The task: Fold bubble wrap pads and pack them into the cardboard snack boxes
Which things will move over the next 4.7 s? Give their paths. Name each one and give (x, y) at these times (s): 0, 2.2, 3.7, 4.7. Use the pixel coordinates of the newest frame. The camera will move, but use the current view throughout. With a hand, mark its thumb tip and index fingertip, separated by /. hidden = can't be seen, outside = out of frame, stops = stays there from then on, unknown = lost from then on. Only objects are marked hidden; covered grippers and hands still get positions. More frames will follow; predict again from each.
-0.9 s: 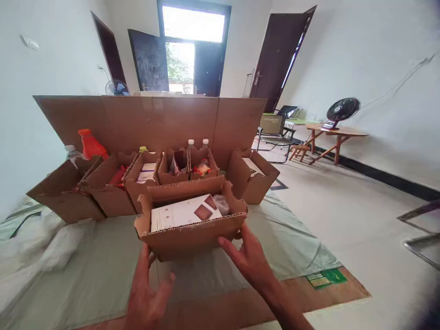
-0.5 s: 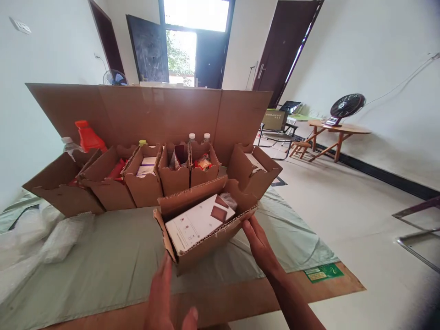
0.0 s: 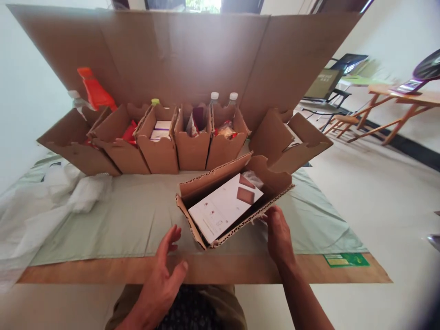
cardboard box holding a white carton: (230, 202) (287, 198) (267, 155) (259, 140)
left hand: (180, 256)/(172, 228) (245, 203)/(230, 183) (239, 210)/(231, 190) (238, 211)/(232, 192)

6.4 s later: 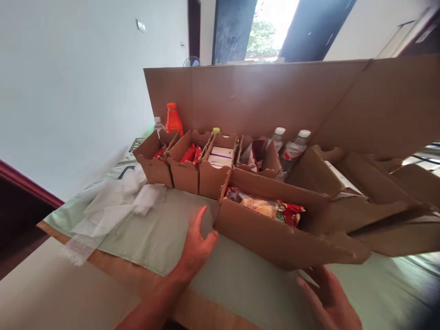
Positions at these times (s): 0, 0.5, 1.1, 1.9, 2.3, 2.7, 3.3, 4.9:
long bubble wrap strip: (148, 198) (150, 197) (168, 202) outside outside (272, 311) (242, 305) (170, 275)
left hand: (211, 228)/(205, 206) (145, 202)/(146, 195) (157, 210)/(158, 212) outside unknown

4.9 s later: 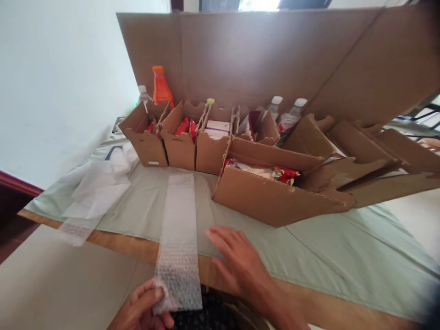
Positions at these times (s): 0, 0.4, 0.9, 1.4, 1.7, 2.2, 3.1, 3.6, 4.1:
long bubble wrap strip: (179, 240) (180, 224) (180, 223) (182, 229) (182, 227) (183, 228) (177, 239) (190, 267) (312, 265)
left hand: (168, 285)/(171, 292) (136, 280)/(139, 268) (170, 270)/(178, 258) (170, 256)/(174, 247) (169, 260)/(173, 248) (172, 255)/(175, 244) (167, 244)/(166, 231) (181, 267)/(184, 247) (242, 244)/(247, 211)
right hand: (216, 253)/(200, 234) (197, 266)/(189, 263) (199, 260)/(194, 245) (203, 262)/(195, 250) (198, 263)/(186, 255) (203, 261)/(191, 251) (194, 259)/(184, 244) (206, 278)/(203, 257) (330, 281)/(311, 254)

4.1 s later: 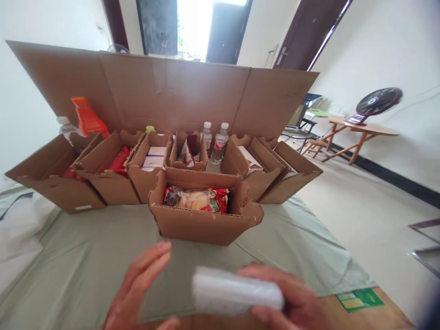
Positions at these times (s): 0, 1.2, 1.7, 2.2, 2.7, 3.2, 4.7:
cardboard box with red and yellow snack bag: (201, 208) (201, 208) (193, 209) (249, 240) (249, 210) (238, 191) (221, 158)
cardboard box with white and maroon snack bag: (188, 151) (188, 151) (188, 151) (188, 151) (188, 151) (188, 151) (236, 261)
long bubble wrap strip: (236, 292) (230, 215) (247, 226) (272, 260) (248, 231) (230, 211) hidden
left hand: (170, 297)/(171, 253) (165, 224)/(151, 199) (147, 260)/(140, 228) (205, 236)/(198, 204) (219, 196)/(210, 178) (212, 203)/(211, 190) (150, 262)/(146, 237)
right hand: (250, 305)/(239, 276) (270, 227)/(267, 209) unknown

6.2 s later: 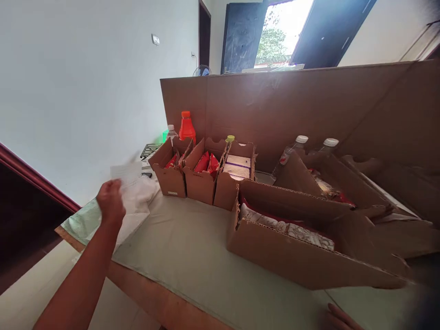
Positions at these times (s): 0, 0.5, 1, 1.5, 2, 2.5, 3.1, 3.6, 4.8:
short bubble wrap strip: (129, 188) outside outside outside (227, 324) (222, 306) (219, 316) (216, 320) (421, 307)
left hand: (128, 177)/(127, 177) (223, 295)/(218, 306) outside (209, 295)/(208, 275) outside outside/(214, 313) outside/(215, 328) outside/(211, 326) (257, 262)/(268, 236)

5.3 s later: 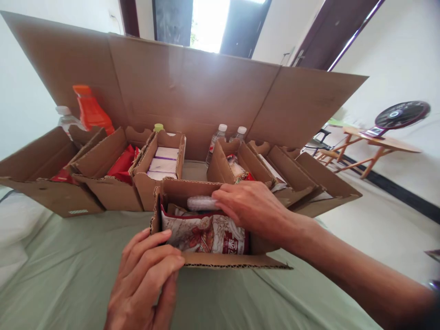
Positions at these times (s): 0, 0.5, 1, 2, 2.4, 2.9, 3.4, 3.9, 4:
cardboard box with white and maroon snack bag: (210, 229) (210, 229) (205, 226) (201, 278) (227, 258) (219, 221) (205, 178) (200, 170) (200, 170)
short bubble wrap strip: (205, 203) (192, 211) (191, 222) (190, 256) hidden hidden hidden hidden hidden
left hand: (166, 266)/(184, 266) (163, 265)/(182, 262) (173, 258)/(158, 223) outside/(135, 272) (180, 249)/(172, 209) (189, 233)/(186, 207) (183, 221)/(186, 206) (172, 214)/(178, 207) (167, 218)/(172, 209)
right hand: (218, 202)/(221, 206) (224, 209)/(213, 212) (246, 265)/(246, 237) outside/(252, 313) outside/(261, 309) (203, 319)/(217, 280) (184, 238)/(192, 210) (172, 209)/(175, 181) (163, 193)/(160, 175)

